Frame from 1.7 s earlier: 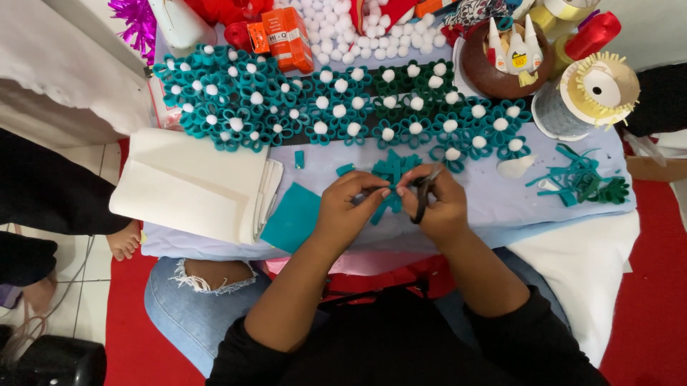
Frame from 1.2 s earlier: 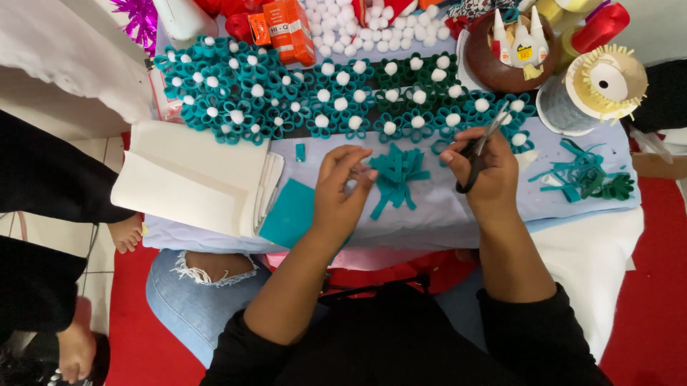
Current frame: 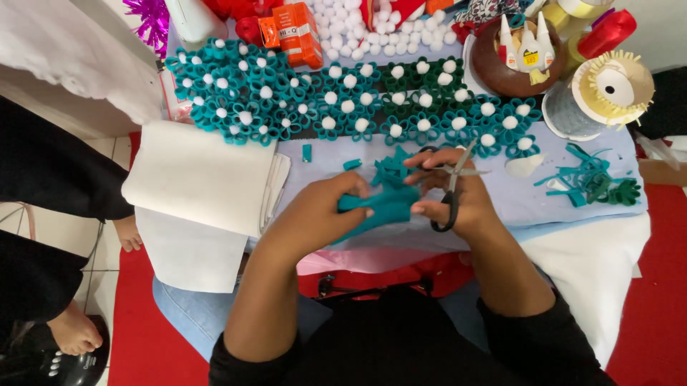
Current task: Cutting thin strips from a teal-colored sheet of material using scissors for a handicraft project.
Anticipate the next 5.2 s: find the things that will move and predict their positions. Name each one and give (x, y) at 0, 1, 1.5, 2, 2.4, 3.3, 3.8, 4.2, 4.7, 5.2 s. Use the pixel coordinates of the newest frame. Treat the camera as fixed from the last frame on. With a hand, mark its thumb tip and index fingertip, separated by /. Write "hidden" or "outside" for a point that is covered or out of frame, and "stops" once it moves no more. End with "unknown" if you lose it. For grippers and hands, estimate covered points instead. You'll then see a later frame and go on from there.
black-handled scissors: (452, 180) (449, 173) (421, 177) (444, 175) (472, 159) (483, 170) (469, 175) (474, 171) (460, 174) (423, 200)
teal felt sheet: (378, 209) (336, 141) (353, 148) (350, 146) (355, 140) (392, 162) (388, 157) (390, 156) (383, 169) (396, 173)
thin teal felt strip: hidden hidden hidden hidden hidden (434, 175) (432, 175) (432, 175) (427, 169) (390, 197)
left hand: (364, 213)/(367, 196) (315, 148)/(319, 138) (331, 156)/(337, 144) (329, 156)/(333, 142) (335, 155)/(337, 137) (374, 179)/(382, 158) (369, 179)/(379, 160) (367, 175)/(373, 156) (362, 168)/(365, 155) (365, 177)/(376, 160)
right hand: (410, 203)/(429, 166) (423, 174)/(434, 154) (406, 183)/(413, 155) (420, 172)/(431, 151) (432, 163)/(450, 149) (452, 157)/(478, 155) (438, 166)/(460, 161) (436, 168)/(461, 160) (424, 181)/(440, 164) (398, 209)/(401, 191)

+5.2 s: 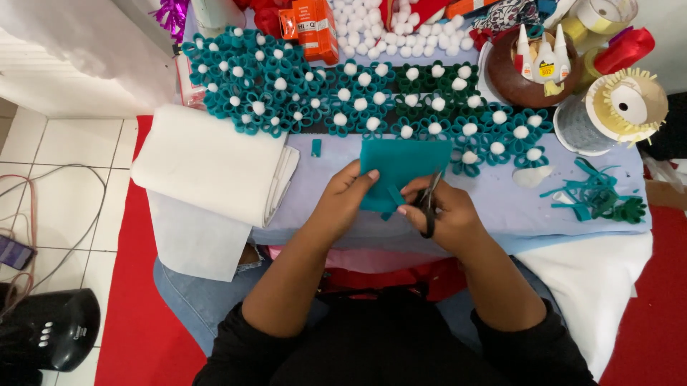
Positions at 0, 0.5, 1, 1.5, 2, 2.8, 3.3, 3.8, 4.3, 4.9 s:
black-handled scissors: (428, 199) (467, 195) (452, 194) (453, 188) (450, 188) (434, 203) (432, 201) (436, 201) (441, 193) (437, 199)
teal felt sheet: (404, 172) (412, 214) (406, 241) (409, 237) (409, 222) (403, 225) (401, 224) (400, 218) (404, 191) (404, 216)
thin teal felt strip: (396, 195) (405, 196) (414, 197) (412, 191) (415, 191) (410, 192) (407, 189) (405, 186) stops
left hand: (373, 174)/(384, 157) (385, 198)/(395, 162) (387, 216)/(411, 187) (390, 212)/(414, 184) (404, 209)/(416, 186) (406, 198)/(409, 190) (403, 194)/(408, 190) (400, 187)/(406, 184) unknown
right hand: (403, 207)/(407, 190) (427, 199)/(440, 179) (425, 197)/(430, 175) (428, 188)/(434, 171) (425, 190)/(433, 171) (413, 197)/(421, 179) (411, 195)/(415, 180) (412, 193)/(420, 176) (415, 200)/(419, 180) (413, 191)/(421, 176)

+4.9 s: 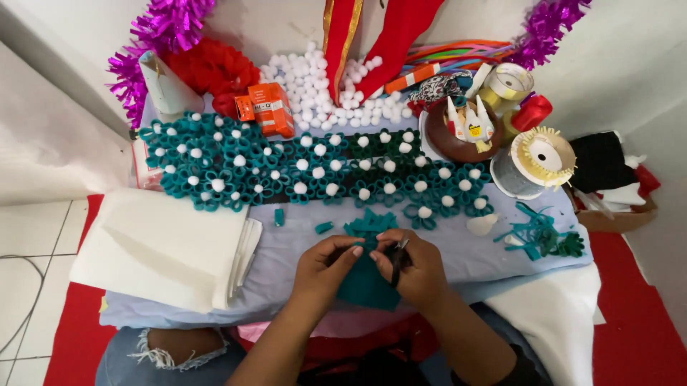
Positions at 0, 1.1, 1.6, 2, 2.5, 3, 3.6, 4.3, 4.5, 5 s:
black-handled scissors: (398, 258) (408, 245) (410, 243) (400, 250) (401, 250) (402, 251) (403, 252) (397, 250) (397, 249) (403, 249)
thin teal felt strip: (368, 244) (366, 230) (364, 230) (363, 231) (364, 234) (365, 233) stops
left hand: (358, 248)/(363, 241) (349, 236)/(352, 230) (349, 237)/(352, 237) (348, 235)/(352, 235) (349, 236)/(354, 234) (348, 237)/(354, 236) (353, 239)/(358, 240) stops
right hand: (374, 253)/(380, 237) (385, 240)/(388, 227) (386, 239)/(393, 230) (379, 247)/(384, 229) (381, 244)/(384, 227) (383, 243)/(386, 228) (380, 246)/(386, 231) (373, 249)/(377, 235) (376, 248)/(378, 234) (382, 244)/(384, 231)

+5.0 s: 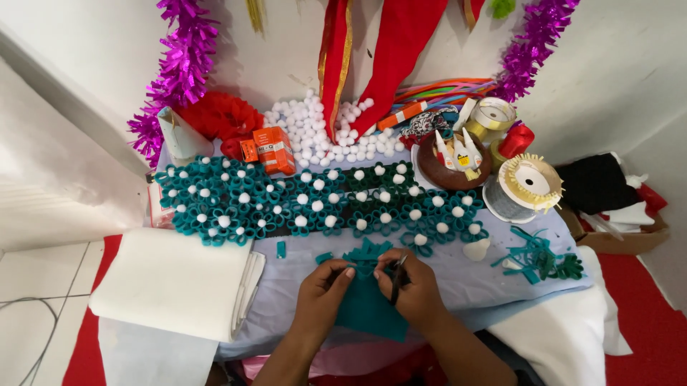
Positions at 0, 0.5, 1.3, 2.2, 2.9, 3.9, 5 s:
black-handled scissors: (398, 278) (397, 276) (400, 273) (416, 267) (400, 277) (421, 253) (367, 331)
teal felt sheet: (369, 303) (370, 303) (368, 302) (374, 296) (372, 301) (372, 298) (347, 271)
thin teal felt strip: (365, 264) (365, 264) (363, 262) (366, 261) (362, 262) (363, 265) (299, 252)
left hand: (350, 271)/(355, 269) (355, 273)/(356, 270) (350, 269)/(352, 271) (347, 265)/(348, 268) (351, 268)/(356, 267) (342, 263)/(348, 267) (301, 255)/(304, 253)
right hand: (377, 273)/(379, 260) (377, 273)/(380, 260) (381, 272)/(385, 258) (389, 275)/(394, 241) (381, 270)/(383, 255) (397, 258)/(402, 241) (345, 354)/(357, 342)

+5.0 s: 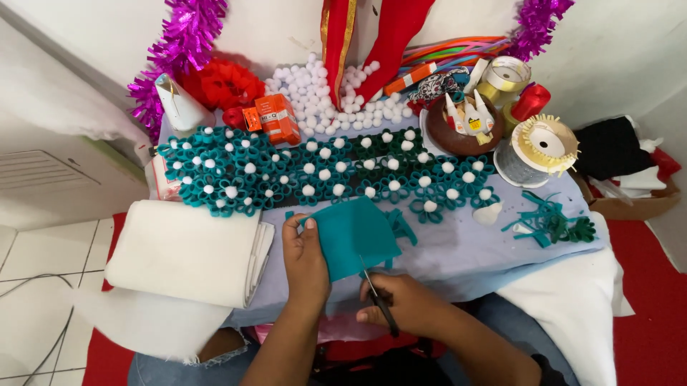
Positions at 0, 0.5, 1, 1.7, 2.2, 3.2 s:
black-handled scissors: (375, 294) (374, 293) (376, 287) (380, 282) (379, 282) (383, 275)
teal felt sheet: (354, 237) (353, 236) (351, 233) (365, 227) (365, 228) (372, 231)
thin teal felt strip: (305, 219) (303, 220) (304, 213) (328, 213) (326, 213) (337, 214)
left hand: (308, 222)/(310, 220) (308, 221)/(311, 220) (307, 218)/(312, 206) (362, 249)/(352, 208) (360, 248)/(346, 204) (374, 262)/(360, 211)
right hand: (354, 315)/(365, 305) (352, 311)/(365, 305) (355, 304)/(367, 300) (358, 294)/(368, 292) (356, 297)/(370, 294) (360, 291)/(368, 285)

